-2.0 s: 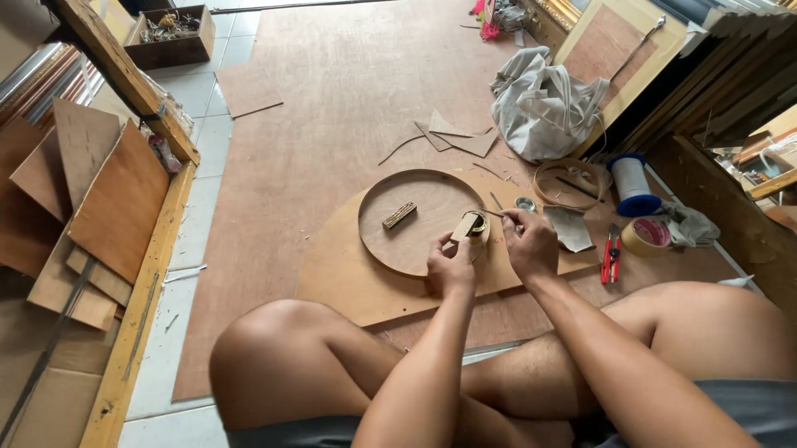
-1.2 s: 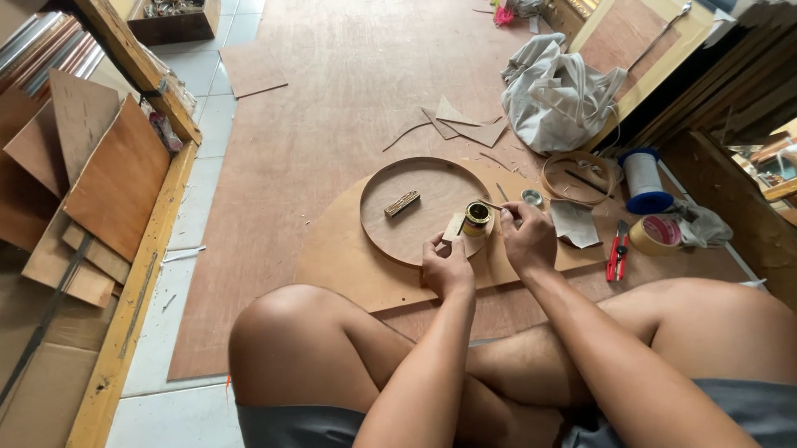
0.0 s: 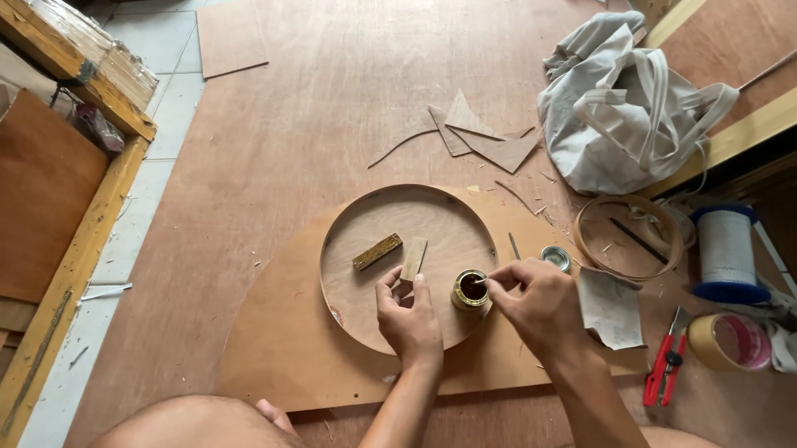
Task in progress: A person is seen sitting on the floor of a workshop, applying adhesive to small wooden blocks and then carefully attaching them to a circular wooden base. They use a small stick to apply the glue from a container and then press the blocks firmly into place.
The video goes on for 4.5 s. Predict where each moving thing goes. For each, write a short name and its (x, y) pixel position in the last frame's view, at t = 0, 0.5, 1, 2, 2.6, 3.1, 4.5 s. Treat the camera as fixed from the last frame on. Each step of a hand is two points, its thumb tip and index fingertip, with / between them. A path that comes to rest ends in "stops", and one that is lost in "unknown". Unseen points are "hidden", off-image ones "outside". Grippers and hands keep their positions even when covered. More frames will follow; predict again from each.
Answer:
small rectangular wooden block: (413, 259) (419, 264) (425, 264) (472, 273) (471, 266) stops
thin wooden glue stick: (487, 280) (492, 276) (520, 255) (522, 249) (508, 262) (490, 274) (505, 276)
left hand: (419, 278)/(403, 270) (424, 285)/(408, 274) (429, 288)/(414, 272) (464, 299)/(464, 278) (476, 290)/(461, 270) (471, 294)/(459, 272) (466, 294)/(459, 268)
right hand: (488, 282)/(488, 279) (505, 272)/(507, 272) (539, 255)/(537, 263) (542, 251)/(537, 253) (521, 267)/(518, 270) (493, 281)/(494, 284) (512, 281)/(511, 291)

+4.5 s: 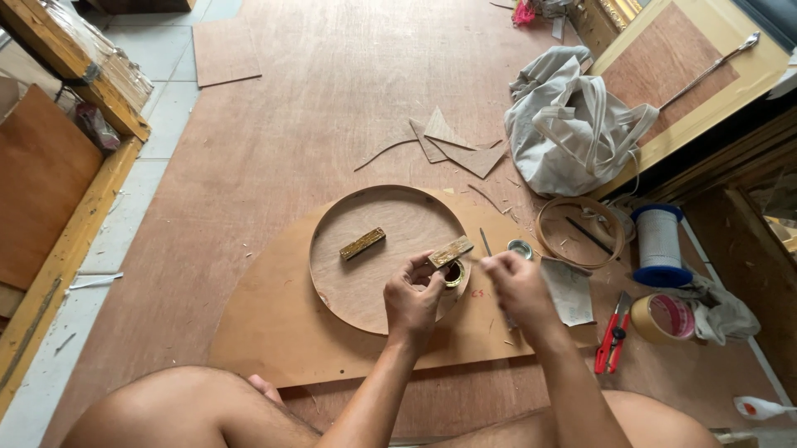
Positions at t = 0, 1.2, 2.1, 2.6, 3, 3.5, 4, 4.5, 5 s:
small rectangular wooden block: (451, 251) (420, 245) (415, 245) (424, 249) (430, 251) (439, 255) stops
thin wooden glue stick: (476, 260) (512, 228) (479, 249) (500, 219) (500, 218) (488, 222) (475, 252) (470, 260) (467, 259)
left hand: (443, 275)/(436, 254) (417, 264)/(408, 246) (414, 265)/(403, 248) (421, 271)/(413, 251) (427, 271)/(420, 250) (434, 272)/(429, 251) (440, 268)/(430, 248) stops
right hand: (482, 263)/(482, 274) (518, 238)/(521, 236) (495, 254)/(491, 248) (519, 228)/(516, 222) (520, 226)/(518, 221) (508, 231)/(505, 225) (485, 255)/(484, 257) (474, 266)/(471, 273) (473, 267)/(469, 273)

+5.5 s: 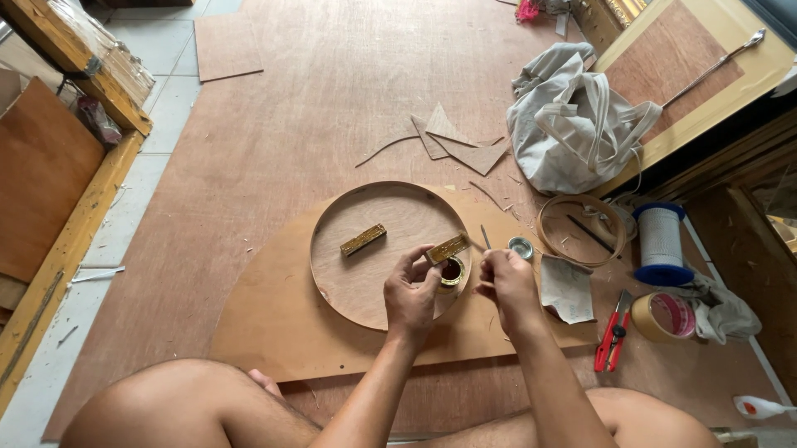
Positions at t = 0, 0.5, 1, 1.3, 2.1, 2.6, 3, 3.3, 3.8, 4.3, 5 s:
small rectangular wooden block: (446, 249) (444, 248) (448, 248) (453, 249) (453, 252) (444, 249) (446, 247) (454, 249) (455, 252) (448, 249) (429, 243)
thin wooden glue stick: (478, 246) (482, 242) (453, 266) (457, 262) (472, 250) (450, 264) (454, 260) (470, 252) (464, 256) (483, 248) (460, 266)
left hand: (442, 266)/(436, 244) (439, 266)/(432, 244) (441, 267)/(434, 247) (444, 270)/(439, 248) (446, 272)/(440, 252) (449, 272)/(437, 257) (446, 271)/(437, 254) (449, 270)/(441, 252) (446, 270)/(440, 253) (438, 267)/(432, 250) (419, 256)/(411, 242)
right hand: (484, 254)/(483, 260) (485, 258)/(486, 263) (465, 279)/(465, 277) (469, 269)/(468, 265) (483, 265)/(484, 259) (463, 277)/(462, 271) (466, 272)/(466, 266) (483, 264)/(483, 259) (471, 265)/(474, 260) (490, 261)/(490, 259) (476, 268)/(473, 262)

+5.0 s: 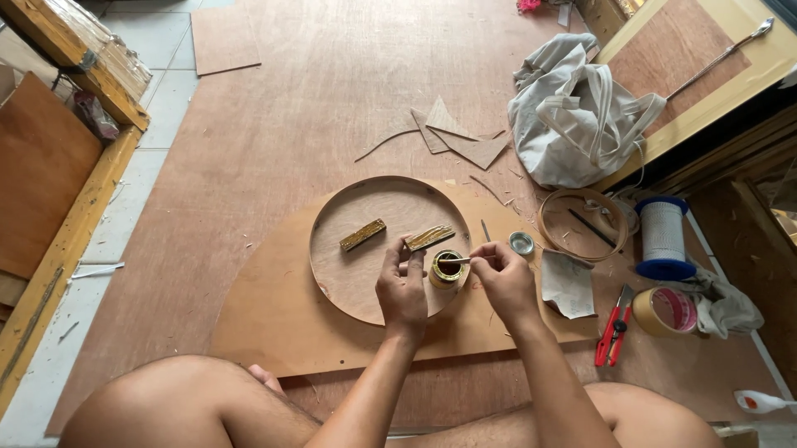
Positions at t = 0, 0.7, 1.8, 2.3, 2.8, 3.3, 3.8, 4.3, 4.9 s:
small rectangular wooden block: (428, 238) (410, 242) (449, 252) (445, 249) (448, 247) stops
thin wooden glue stick: (460, 260) (450, 268) (500, 220) (476, 243) (452, 262) (477, 242) (456, 257) (468, 249) (456, 256)
left hand: (418, 251)/(410, 236) (408, 261)/(395, 246) (436, 275)/(431, 255) (437, 273)/(429, 254) (438, 272)/(430, 253) (440, 274)/(433, 256) (438, 272)/(431, 254) (443, 274)/(437, 255) (445, 274)/(438, 255)
right hand: (476, 262)/(473, 257) (454, 266)/(450, 260) (517, 225)/(513, 216) (486, 250)/(490, 245) (460, 271)/(464, 267) (485, 257)/(488, 253) (465, 270)/(466, 266) (477, 262)/(479, 256) (463, 270)/(464, 263)

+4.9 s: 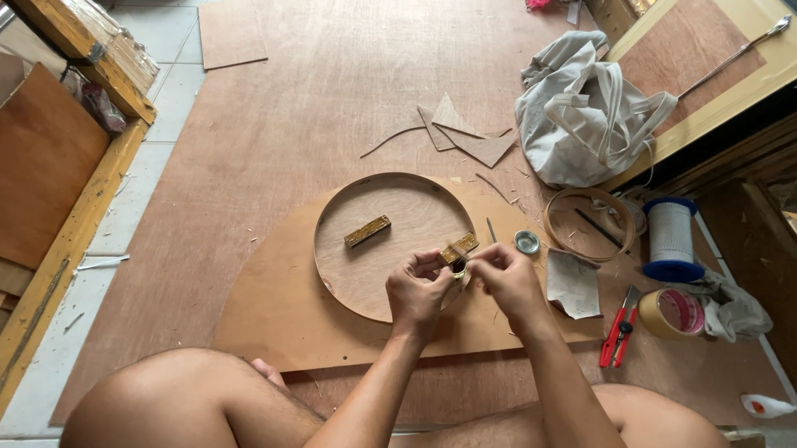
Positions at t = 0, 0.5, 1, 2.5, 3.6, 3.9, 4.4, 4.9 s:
small rectangular wooden block: (458, 248) (462, 250) (461, 248) (444, 237) (450, 241) stops
thin wooden glue stick: (461, 254) (463, 245) (452, 251) (507, 228) (461, 260) (461, 259) (459, 259) (476, 245)
left hand: (450, 271)/(443, 253) (452, 271)/(446, 252) (450, 269)/(443, 251) (434, 264)/(426, 245) (442, 269)/(434, 251) stops
right hand: (468, 267)/(469, 261) (470, 261)/(473, 255) (464, 263)/(468, 255) (517, 242)/(520, 233) (466, 269)/(468, 265) (474, 267)/(473, 265) (470, 265)/(471, 264) (482, 253)/(486, 252)

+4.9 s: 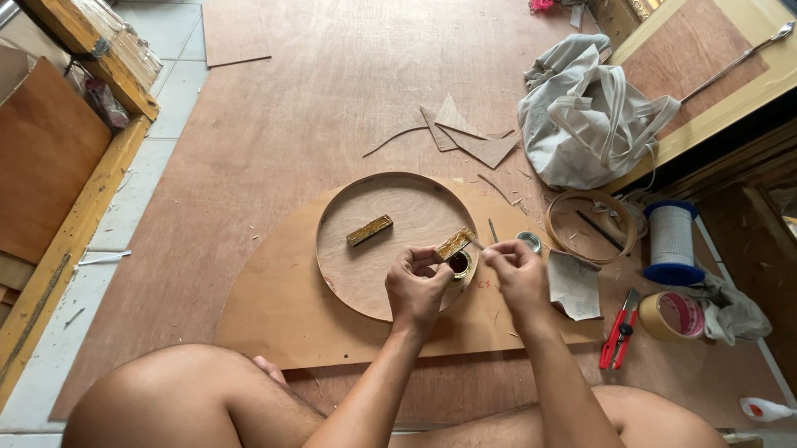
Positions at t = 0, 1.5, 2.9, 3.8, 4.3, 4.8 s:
small rectangular wooden block: (455, 244) (458, 245) (459, 245) (459, 242) (459, 243) (433, 234)
thin wooden glue stick: (479, 245) (483, 248) (481, 248) (482, 257) (505, 238) (532, 218)
left hand: (446, 267)/(439, 250) (448, 269)/(441, 251) (448, 270)/(442, 252) (449, 267)/(443, 250) (451, 266)/(442, 251) (431, 258)/(419, 246)
right hand: (485, 254)/(489, 253) (491, 260)/(493, 259) (485, 258)/(486, 259) (483, 262)/(487, 263) (505, 250)/(510, 250) (541, 230)/(540, 232)

